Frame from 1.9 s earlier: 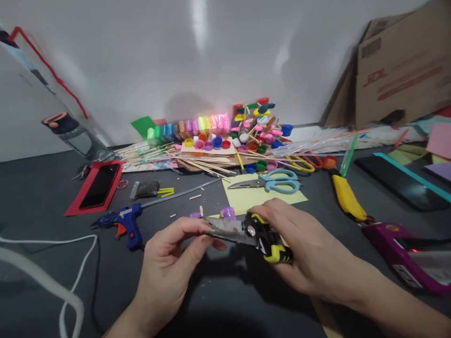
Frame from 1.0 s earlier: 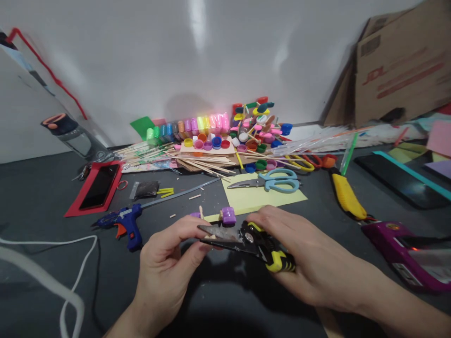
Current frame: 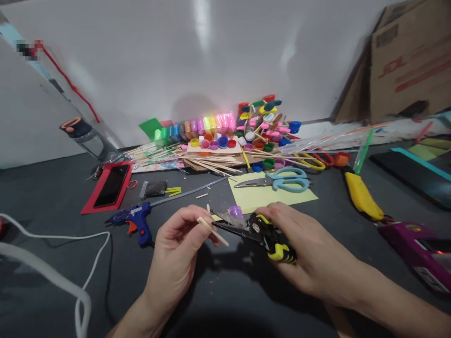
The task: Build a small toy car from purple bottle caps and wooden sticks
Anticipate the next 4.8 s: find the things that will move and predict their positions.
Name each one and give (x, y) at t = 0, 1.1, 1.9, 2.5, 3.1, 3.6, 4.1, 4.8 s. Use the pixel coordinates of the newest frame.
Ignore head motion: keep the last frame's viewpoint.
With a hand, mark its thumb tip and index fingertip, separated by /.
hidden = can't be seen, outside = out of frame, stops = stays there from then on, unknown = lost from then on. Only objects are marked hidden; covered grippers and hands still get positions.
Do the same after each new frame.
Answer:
black and yellow snips: (261, 234) (267, 225) (269, 225) (268, 220) (267, 218) (267, 223) (261, 230) (295, 211)
thin wooden stick: (216, 234) (256, 271) (252, 251) (250, 245) (250, 245) (251, 248) (252, 253) (232, 221)
short wooden stick piece: (204, 223) (251, 270) (249, 254) (247, 247) (247, 249) (248, 251) (237, 241) (223, 228)
left hand: (209, 220)/(209, 223) (252, 265)/(264, 266) (252, 253)/(255, 248) (251, 244)/(247, 247) (248, 242)/(247, 245) (251, 249)/(250, 260) (249, 251)/(253, 262) (218, 225)/(222, 241)
right hand: (272, 248)/(253, 225) (254, 269)/(240, 247) (257, 251)/(251, 236) (259, 246)/(254, 234) (258, 240)/(253, 233) (260, 248)/(256, 242) (265, 255)/(253, 246) (274, 230)/(267, 218)

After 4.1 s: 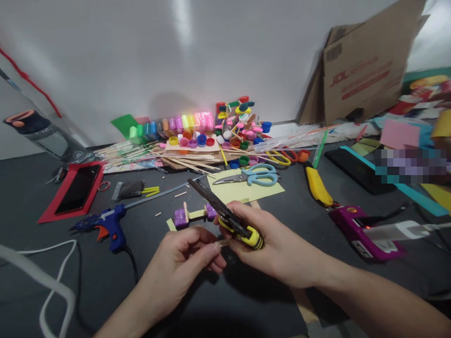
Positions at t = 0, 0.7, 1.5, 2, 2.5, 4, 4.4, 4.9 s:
black and yellow snips: (231, 221) (258, 200) (221, 242) (221, 242) (221, 245) stops
thin wooden stick: (223, 243) (204, 215) (200, 215) stops
short wooden stick piece: (209, 233) (195, 222) (190, 225) stops
left hand: (220, 241)/(224, 251) (190, 219)/(194, 234) (184, 230)/(193, 243) (185, 229)/(192, 244) (186, 230)/(194, 247) stops
right hand: (234, 243)/(223, 236) (241, 219)/(236, 209) (214, 266)/(205, 243) (214, 267)/(204, 242) (216, 270)/(208, 251) (218, 270)/(207, 248) (218, 270)/(206, 249) (217, 270)/(204, 246)

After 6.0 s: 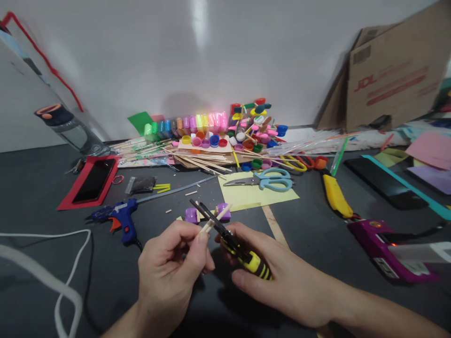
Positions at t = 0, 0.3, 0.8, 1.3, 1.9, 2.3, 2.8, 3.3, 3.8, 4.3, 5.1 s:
black and yellow snips: (237, 249) (238, 249) (237, 247) (237, 246) (242, 231) (247, 232) (240, 247) stops
thin wooden stick: (216, 218) (217, 218) (217, 219) (217, 220) (227, 209) (230, 210) (223, 219) stops
short wooden stick piece: (207, 227) (207, 227) (208, 228) (208, 229) (187, 197) (186, 207) stops
left hand: (202, 231)/(210, 248) (203, 231)/(210, 249) (203, 232)/(211, 250) (206, 233)/(214, 251) (185, 203)/(186, 214) (179, 198)/(183, 195) (204, 233)/(212, 248) (206, 235)/(208, 265) (209, 233)/(208, 267) (205, 232)/(214, 244) (207, 233)/(211, 259)
right hand: (232, 272)/(219, 251) (233, 272)/(219, 251) (233, 268)/(222, 251) (234, 264)/(225, 253) (240, 247)/(230, 234) (244, 247)/(234, 235) (236, 265)/(226, 244) (234, 269)/(223, 246) (238, 265)/(227, 254) (234, 263)/(224, 246) (237, 263)/(229, 253)

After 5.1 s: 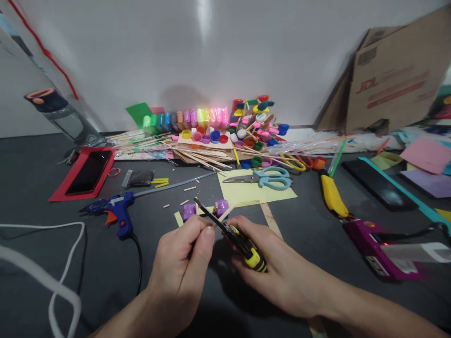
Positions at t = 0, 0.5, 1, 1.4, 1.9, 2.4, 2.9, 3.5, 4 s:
black and yellow snips: (238, 242) (238, 240) (239, 240) (238, 242) (242, 236) (258, 191) (281, 199) (281, 199) (273, 203)
thin wooden stick: (223, 216) (222, 216) (223, 215) (223, 213) (218, 211) (225, 218) (234, 233) (237, 190) hidden
left hand: (208, 228)/(211, 254) (209, 225)/(209, 252) (210, 229)/(211, 252) (217, 223)/(209, 255) (210, 218)/(205, 249) (208, 230)/(215, 245) (226, 237)/(220, 261) (227, 242)/(240, 241) (204, 225)/(217, 240)
right hand: (237, 258)/(228, 248) (242, 258)/(229, 241) (234, 258)/(228, 240) (234, 259)/(226, 242) (239, 260)/(229, 227) (259, 197)/(266, 189) (240, 229)/(232, 237) (243, 194)/(233, 196) (271, 213)/(274, 197)

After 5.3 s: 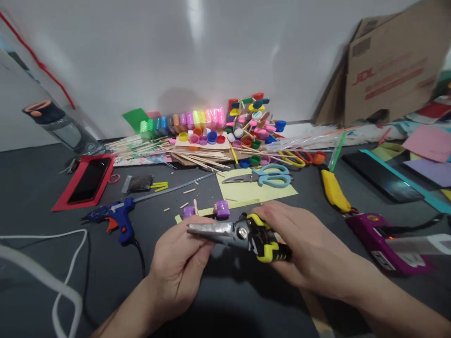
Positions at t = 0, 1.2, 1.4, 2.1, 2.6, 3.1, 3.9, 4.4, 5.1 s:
black and yellow snips: (248, 236) (260, 235) (255, 241) (255, 242) (263, 235) (254, 240) (254, 238) (256, 240) (260, 235)
left hand: (208, 238)/(225, 242) (206, 239)/(217, 256) (206, 239)/(227, 251) (205, 240)/(226, 249) (210, 239)/(221, 252) (205, 239)/(219, 249) (204, 237)/(214, 254) (205, 237)/(218, 255) (206, 237)/(219, 249)
right hand: (270, 245)/(249, 224) (268, 248)/(250, 226) (269, 254)/(249, 232) (271, 255)/(251, 235) (270, 245)/(254, 231) (264, 252)/(251, 234) (270, 250)/(252, 227) (269, 250)/(251, 232) (269, 246)/(254, 228)

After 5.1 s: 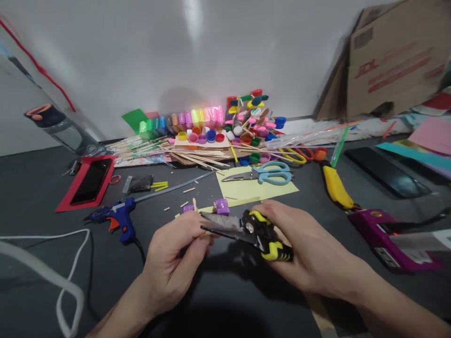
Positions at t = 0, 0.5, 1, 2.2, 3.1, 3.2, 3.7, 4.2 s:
short wooden stick piece: (206, 235) (207, 234) (202, 243) (208, 240) (208, 235) (209, 235) (202, 230) (197, 226)
left hand: (204, 235)/(216, 247) (202, 234)/(213, 253) (207, 243)/(210, 267) (207, 240)/(214, 259) (206, 237)/(210, 257) (207, 237)/(209, 260) (204, 230)/(216, 236) (203, 222)/(198, 225)
right hand: (268, 244)/(252, 226) (273, 243)/(255, 227) (272, 251)/(255, 239) (266, 248)/(252, 235) (266, 246)/(254, 234) (267, 246)/(253, 233) (270, 243)/(254, 232) (267, 242)/(252, 225)

